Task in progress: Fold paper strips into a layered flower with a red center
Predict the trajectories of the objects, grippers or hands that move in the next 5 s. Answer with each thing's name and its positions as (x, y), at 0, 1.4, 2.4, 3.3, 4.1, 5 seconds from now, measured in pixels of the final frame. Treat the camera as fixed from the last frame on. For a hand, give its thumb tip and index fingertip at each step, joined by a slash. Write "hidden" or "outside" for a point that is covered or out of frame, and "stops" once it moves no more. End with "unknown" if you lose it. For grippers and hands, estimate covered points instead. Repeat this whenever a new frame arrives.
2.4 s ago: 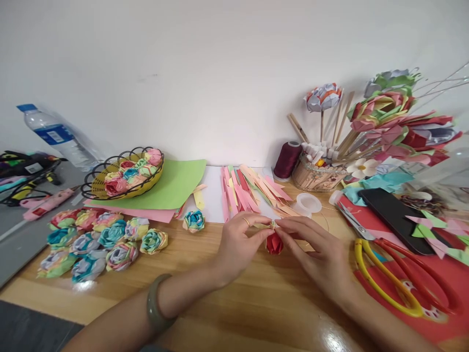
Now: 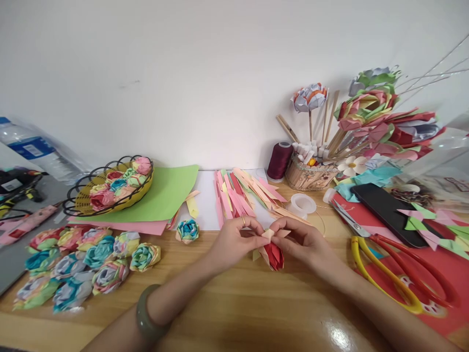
layered paper flower with red center: (272, 252) (271, 263) (273, 260) (276, 249) (263, 229) (260, 229)
left hand: (271, 240)/(263, 238) (271, 253)/(264, 245) (271, 246)/(265, 242) (263, 219)/(266, 218) (271, 227)/(276, 218) (261, 221)/(264, 218)
right hand: (271, 237)/(271, 238) (265, 248)/(271, 247) (271, 244)/(275, 248) (286, 236)/(282, 238) (276, 229)/(272, 228) (270, 235)/(278, 236)

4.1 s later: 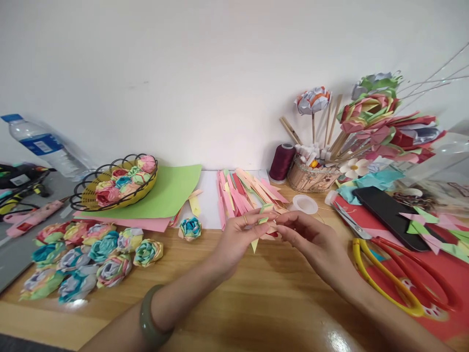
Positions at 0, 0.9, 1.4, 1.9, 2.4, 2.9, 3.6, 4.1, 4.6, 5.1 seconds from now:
layered paper flower with red center: (266, 227) (263, 227) (268, 231) (275, 243) (275, 245) (272, 238) (272, 237) (272, 237) (272, 238) (273, 242)
left hand: (274, 225)/(278, 216) (264, 218)/(267, 216) (259, 214)/(264, 221) (269, 224)/(266, 227) (273, 233)/(268, 227) (267, 236)/(272, 233) (269, 236)/(274, 234) (267, 238)/(274, 237) (267, 243)/(277, 245) (269, 246)/(271, 247)
right hand: (278, 227)/(274, 226) (272, 232)/(280, 234) (291, 219)/(287, 216) (278, 228)/(274, 223) (280, 230)/(273, 227) (281, 241)/(274, 232) (282, 242)/(278, 234) (283, 246)/(277, 245) (284, 249)/(279, 251) (282, 251)/(284, 253)

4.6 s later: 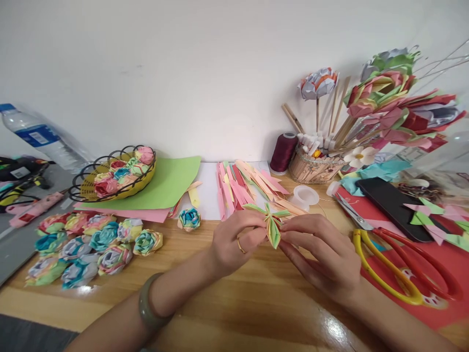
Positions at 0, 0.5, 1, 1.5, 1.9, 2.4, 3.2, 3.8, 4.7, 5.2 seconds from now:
layered paper flower with red center: (271, 228) (273, 232) (276, 239) (278, 244) (277, 249) (271, 248) (267, 251) (265, 251) (267, 247) (270, 217)
left hand: (266, 233)/(276, 235) (268, 236)/(270, 237) (268, 233)/(280, 234) (276, 237)/(274, 233) (281, 236)/(266, 224) (275, 234)/(264, 228) (269, 238)/(266, 232) (264, 240)/(262, 232) (266, 228)/(266, 224) (281, 237)/(270, 202)
right hand: (284, 239)/(278, 241) (281, 241)/(283, 242) (278, 238)/(282, 237) (282, 236)/(285, 240) (277, 229)/(280, 235) (268, 228)/(271, 233) (266, 238)/(269, 237) (263, 240)/(268, 235) (272, 230)/(271, 235) (293, 214)/(293, 218)

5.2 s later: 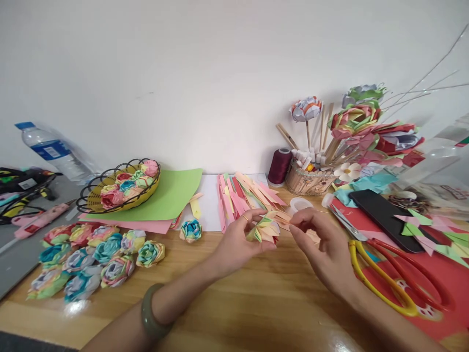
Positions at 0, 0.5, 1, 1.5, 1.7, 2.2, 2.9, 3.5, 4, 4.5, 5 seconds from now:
layered paper flower with red center: (267, 230) (265, 232) (267, 234) (265, 238) (266, 235) (278, 245) (276, 239) (273, 261) (270, 262) (269, 263) (269, 246)
left hand: (277, 249)/(267, 215) (269, 241)/(269, 217) (278, 247)/(266, 221) (281, 256)/(261, 227) (283, 256)/(261, 224) (279, 255)/(277, 226) (264, 238)/(273, 236) (268, 244)/(265, 242) (266, 245)/(265, 242) (269, 247)/(264, 245) (265, 238)/(262, 217)
right hand: (288, 226)/(288, 230) (269, 238)/(276, 246) (273, 239)/(283, 247) (274, 244)/(283, 252) (278, 236)/(289, 248) (282, 234)/(278, 228) (282, 238)/(281, 235) (274, 245)/(278, 248) (268, 246)/(273, 246) (265, 249)/(272, 250) (281, 242)/(277, 242)

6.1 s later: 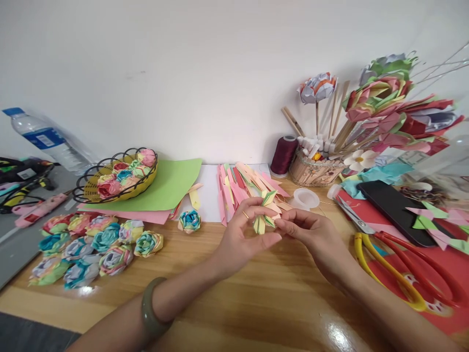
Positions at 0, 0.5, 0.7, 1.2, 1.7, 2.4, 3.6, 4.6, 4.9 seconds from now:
layered paper flower with red center: (266, 216) (267, 218) (267, 218) (263, 217) (266, 227) (265, 233) (272, 230) stops
left hand: (281, 238)/(277, 217) (265, 218)/(263, 218) (263, 216)/(260, 215) (255, 205)/(252, 207) (259, 209)/(261, 206) (255, 210)/(255, 210) (267, 229)/(278, 220) (262, 222)/(269, 221) (263, 221)/(269, 220)
right hand: (274, 221)/(279, 226) (277, 220)/(282, 230) (276, 219)/(283, 232) (282, 215)/(291, 229) (280, 235)/(278, 218) (289, 215)/(281, 211) (283, 230)/(274, 217) (281, 226)/(277, 219) (280, 227)/(277, 221)

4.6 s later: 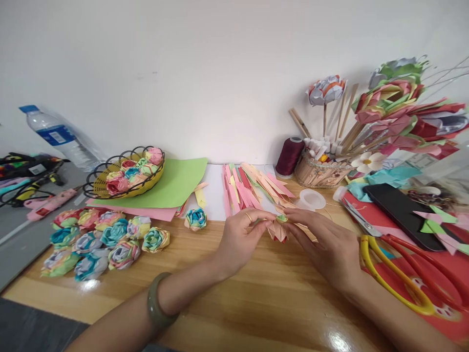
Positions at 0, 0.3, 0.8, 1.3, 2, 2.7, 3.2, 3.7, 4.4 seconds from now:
layered paper flower with red center: (278, 229) (278, 230) (278, 230) (279, 238) (274, 254) (274, 259) (273, 256) (272, 253) (285, 244)
left hand: (269, 222)/(276, 221) (269, 221)/(275, 219) (268, 222)/(274, 221) (269, 229)/(275, 231) (277, 242)/(277, 234) (277, 245)/(274, 239) (274, 244)/(268, 235) (269, 240)/(268, 235) (286, 253)/(296, 222)
right hand: (288, 226)/(284, 219) (287, 227)/(284, 220) (287, 228)/(284, 221) (286, 232)/(284, 235) (275, 236)/(282, 239) (272, 245)/(279, 241) (273, 239)/(280, 241) (271, 239)/(270, 242) (298, 233)/(290, 236)

